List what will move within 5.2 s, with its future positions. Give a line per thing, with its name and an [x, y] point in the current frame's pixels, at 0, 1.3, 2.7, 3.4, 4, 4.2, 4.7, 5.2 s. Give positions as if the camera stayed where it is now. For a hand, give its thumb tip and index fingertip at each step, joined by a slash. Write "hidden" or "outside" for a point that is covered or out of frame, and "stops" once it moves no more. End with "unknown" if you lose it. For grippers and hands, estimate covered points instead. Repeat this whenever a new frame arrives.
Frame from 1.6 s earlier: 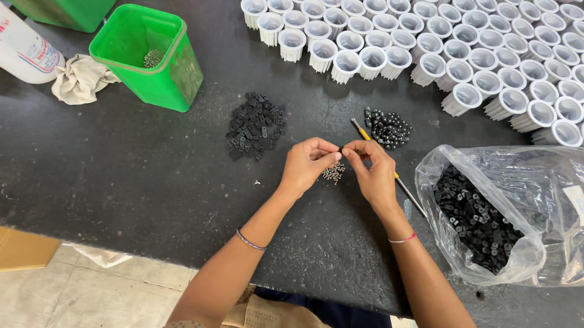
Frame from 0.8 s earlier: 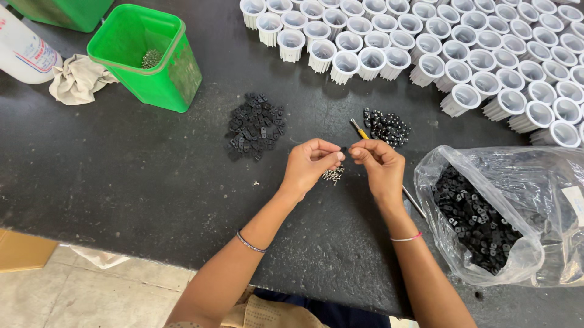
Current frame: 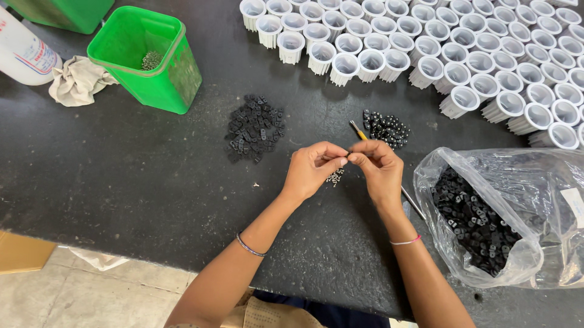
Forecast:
small black plastic piece: hidden hidden [322, 144] [336, 154] [343, 157] [344, 157] [324, 139] [323, 137]
left hand: [344, 160]/[345, 155] [268, 121]/[268, 116] [318, 147]/[318, 138] [333, 158]/[332, 152] [338, 161]/[338, 155] [340, 162]/[339, 156] [316, 137]/[316, 135] [321, 145]/[323, 135]
right hand: [353, 155]/[356, 148] [400, 132]/[408, 122] [341, 168]/[342, 162] [342, 158]/[346, 153] [346, 158]/[347, 154] [346, 157]/[348, 155] [337, 168]/[336, 160] [340, 167]/[338, 163]

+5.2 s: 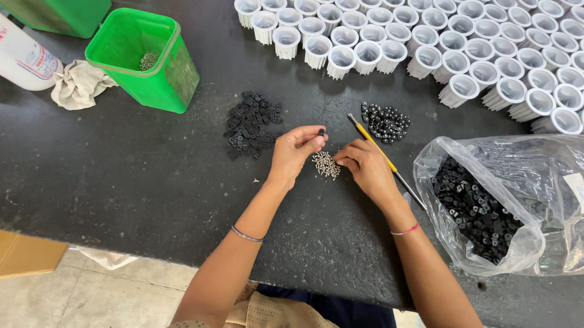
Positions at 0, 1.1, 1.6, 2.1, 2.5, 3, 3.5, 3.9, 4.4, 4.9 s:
small black plastic piece: [322, 132] [338, 148] [344, 154] hidden hidden hidden hidden hidden hidden hidden
left hand: [321, 139]/[323, 129] [335, 153]/[333, 150] [340, 158]/[338, 155] [277, 126]/[274, 121] [284, 138]/[281, 135] [311, 140]/[311, 135] [321, 147]/[324, 139] [332, 150]/[331, 147] [336, 155]/[335, 150] [337, 154]/[338, 149]
right hand: [340, 162]/[339, 158] [343, 149]/[347, 144] [348, 153]/[348, 149] [391, 124]/[398, 117] [352, 149]/[351, 141] [337, 164]/[336, 159] [349, 148]/[348, 141] [347, 149]/[347, 144] [346, 150]/[348, 147] [347, 151]/[344, 144]

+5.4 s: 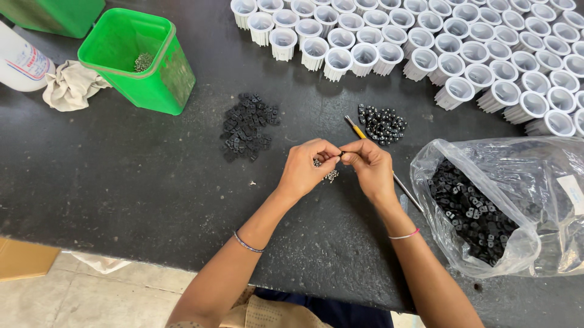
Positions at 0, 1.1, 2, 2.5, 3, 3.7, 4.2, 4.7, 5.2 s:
yellow-handled screwdriver: [383, 163] [383, 163] [383, 163] [383, 163] [383, 163] [383, 163] [383, 163] [385, 163] [357, 166]
small black plastic piece: [341, 153] [310, 129] [311, 130] [316, 133] [333, 145] [337, 148] [340, 150] [313, 129] [297, 126]
left hand: [336, 158]/[336, 152] [304, 128]/[307, 123] [312, 135]/[315, 130] [314, 136]/[319, 131] [326, 148]/[329, 145] [332, 152]/[332, 149] [336, 154]/[337, 151] [312, 131]/[313, 125] [292, 127]/[298, 122]
right hand: [344, 155]/[342, 151] [332, 161]/[330, 154] [329, 163]/[328, 157] [325, 163]/[327, 158] [340, 147]/[343, 142] [342, 150]/[343, 141] [343, 149]/[342, 146] [367, 146]/[371, 141] [337, 152]/[339, 144]

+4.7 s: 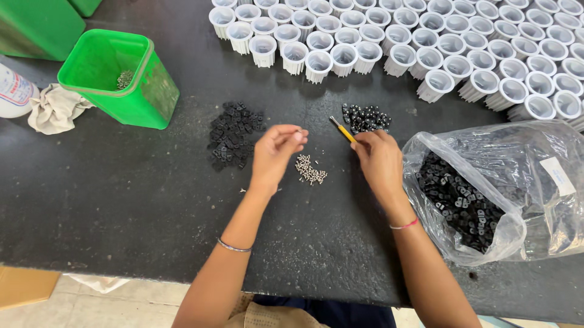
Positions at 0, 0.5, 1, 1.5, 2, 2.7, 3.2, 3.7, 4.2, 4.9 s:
yellow-handled screwdriver: [372, 159] [344, 165] [341, 166] [341, 165] [342, 167] [347, 164] [348, 163] [348, 161] [347, 160] [345, 156]
small black plastic piece: [300, 132] [285, 130] [286, 132] stops
left hand: [298, 135]/[300, 128] [280, 132]/[286, 126] [282, 133]/[287, 127] [282, 133]/[287, 128] [284, 138]/[288, 132] stops
right hand: [355, 144]/[358, 139] [325, 152]/[327, 145] [319, 157]/[321, 147] [319, 157]/[322, 148] [321, 158]/[322, 151] [329, 151]/[329, 150] [331, 152]/[330, 149] [333, 150]/[331, 146] [331, 152]/[331, 147] [329, 154]/[334, 149]

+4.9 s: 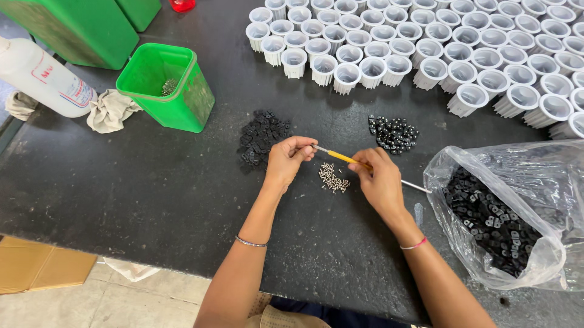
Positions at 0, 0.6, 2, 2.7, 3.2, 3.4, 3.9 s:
yellow-handled screwdriver: [370, 168] [371, 170] [385, 170] stops
left hand: [311, 148]/[315, 141] [313, 149]/[317, 142] [263, 123]/[263, 120] [291, 140]/[292, 133] [289, 138]/[289, 133] [296, 140]/[295, 135] [253, 121]/[250, 115]
right hand: [353, 164]/[358, 160] [359, 165]/[354, 160] [399, 140]/[396, 135] [361, 157]/[358, 151] [352, 168]/[349, 160] [350, 170]/[346, 161] [355, 160]/[354, 159]

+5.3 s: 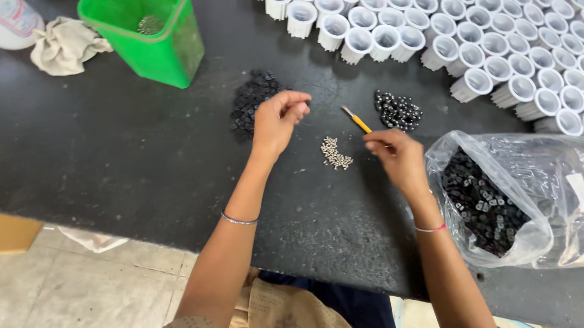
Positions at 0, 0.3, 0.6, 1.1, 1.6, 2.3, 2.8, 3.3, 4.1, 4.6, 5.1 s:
small black plastic piece: [308, 103] [318, 117] hidden hidden hidden hidden [356, 140] [360, 144] [361, 149] [332, 121] [329, 119]
left hand: [304, 105]/[307, 98] [314, 120]/[317, 115] [330, 127]/[333, 125] [335, 129]/[338, 129] [329, 125]/[333, 123] [341, 137]/[341, 130] [351, 143]/[348, 140] [355, 148]/[355, 144] [358, 154]/[357, 148] [325, 122]/[329, 116] [328, 124]/[331, 120]
right hand: [369, 145]/[368, 137] [349, 167]/[347, 150] [337, 166]/[338, 154] [350, 146]/[346, 137] [354, 155]/[352, 147] [356, 146]/[359, 142] [364, 143]/[369, 138] [365, 146]/[368, 138] [363, 148]/[360, 147] [351, 152]/[352, 142] [350, 147]/[352, 144]

